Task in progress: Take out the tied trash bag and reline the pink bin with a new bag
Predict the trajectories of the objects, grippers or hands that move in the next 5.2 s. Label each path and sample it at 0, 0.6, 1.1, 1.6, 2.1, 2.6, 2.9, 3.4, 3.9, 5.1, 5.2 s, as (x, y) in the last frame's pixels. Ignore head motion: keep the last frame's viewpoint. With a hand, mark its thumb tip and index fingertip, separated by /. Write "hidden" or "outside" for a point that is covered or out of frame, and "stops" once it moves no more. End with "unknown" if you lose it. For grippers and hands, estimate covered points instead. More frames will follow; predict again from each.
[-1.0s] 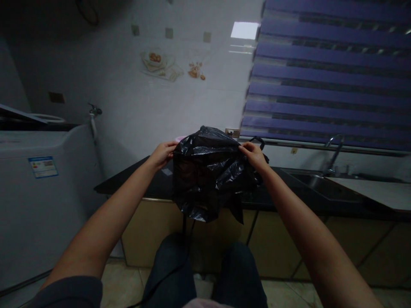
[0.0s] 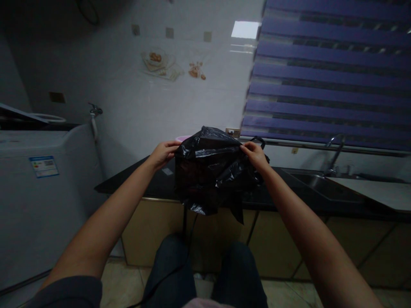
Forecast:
left hand: (183, 148)/(183, 145) (181, 146)/(181, 144) (178, 146)/(178, 144) (180, 147)/(178, 143) (180, 148)/(180, 142) (178, 143)/(178, 141) (179, 145)/(179, 142) (177, 141)/(179, 142) (177, 145)/(179, 140) stops

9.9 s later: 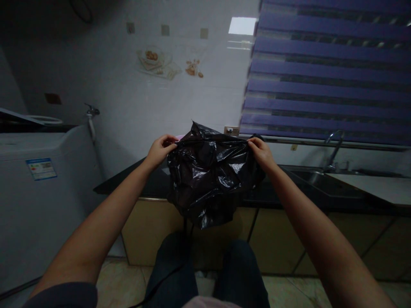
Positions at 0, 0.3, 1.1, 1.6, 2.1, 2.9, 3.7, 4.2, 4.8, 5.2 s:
empty black plastic trash bag: (208, 175) (208, 175) (204, 174) (204, 174) (202, 175) (204, 179) (207, 184) stops
left hand: (177, 145)/(177, 142) (177, 142)/(176, 143) (175, 139)/(177, 140) (178, 141)/(180, 143) (180, 142)/(181, 144) (179, 151)/(183, 146) (181, 150)/(182, 149) (182, 153)/(185, 146) (182, 149)/(184, 143) (180, 144)/(182, 144)
right hand: (247, 141)/(246, 143) (247, 142)/(247, 144) (240, 147)/(242, 147) (239, 148)/(243, 149) (239, 149)/(239, 148) (237, 150)/(239, 149) (242, 148)/(241, 146) (238, 152)/(238, 149) (241, 147)/(242, 149) (243, 147)/(242, 151)

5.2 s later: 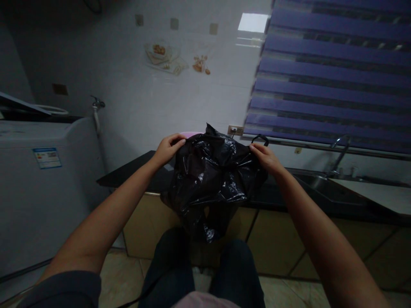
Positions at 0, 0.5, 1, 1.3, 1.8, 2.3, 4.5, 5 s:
empty black plastic trash bag: (208, 181) (202, 178) (202, 169) (206, 161) (203, 146) (201, 126) (209, 90) (207, 98)
left hand: (185, 141)/(187, 141) (183, 135)/(184, 135) (183, 122)/(184, 121) (181, 112)/(182, 111) (177, 95)/(178, 91) (174, 76)/(174, 75) unknown
right hand: (248, 147)/(247, 151) (245, 152)/(244, 152) (246, 142)/(246, 144) (248, 131)/(250, 130) (248, 110)/(252, 106) (245, 91)/(249, 90) (242, 68)/(242, 66) (230, 100)/(231, 101)

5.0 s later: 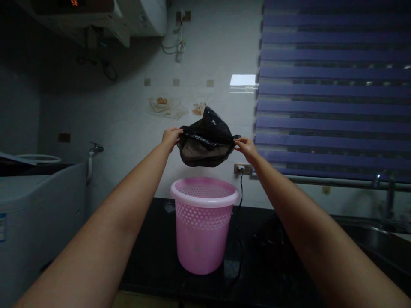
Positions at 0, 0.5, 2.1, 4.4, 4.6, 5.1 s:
empty black plastic trash bag: (206, 140) (204, 160) (203, 184) stops
left hand: (183, 134)/(183, 131) (184, 164)/(182, 165) (192, 180)/(194, 179) (198, 178)/(199, 177) stops
right hand: (234, 141)/(234, 142) (222, 164)/(222, 169) (209, 176)/(205, 177) (206, 175)/(206, 174) (206, 178)/(206, 179) (206, 180)/(206, 179)

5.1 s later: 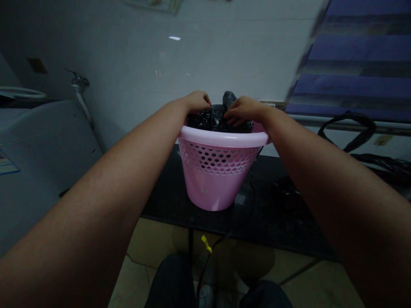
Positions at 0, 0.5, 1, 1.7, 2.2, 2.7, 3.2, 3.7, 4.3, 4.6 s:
left hand: (207, 111)/(212, 107) (207, 112)/(212, 107) (206, 111)/(210, 107) (204, 111)/(206, 108) (205, 115)/(206, 111) (204, 117)/(206, 115) (206, 115)/(206, 116) (205, 115)/(205, 115) (203, 111)/(204, 111) (203, 111)/(204, 108)
right hand: (222, 115)/(222, 115) (218, 118)/(220, 122) (216, 120)/(218, 125) (217, 125)/(219, 130) (221, 109)/(219, 115) (234, 98)/(228, 98) (226, 104)/(228, 102) (228, 110)/(225, 108) (227, 113)/(225, 110) (229, 112)/(227, 110)

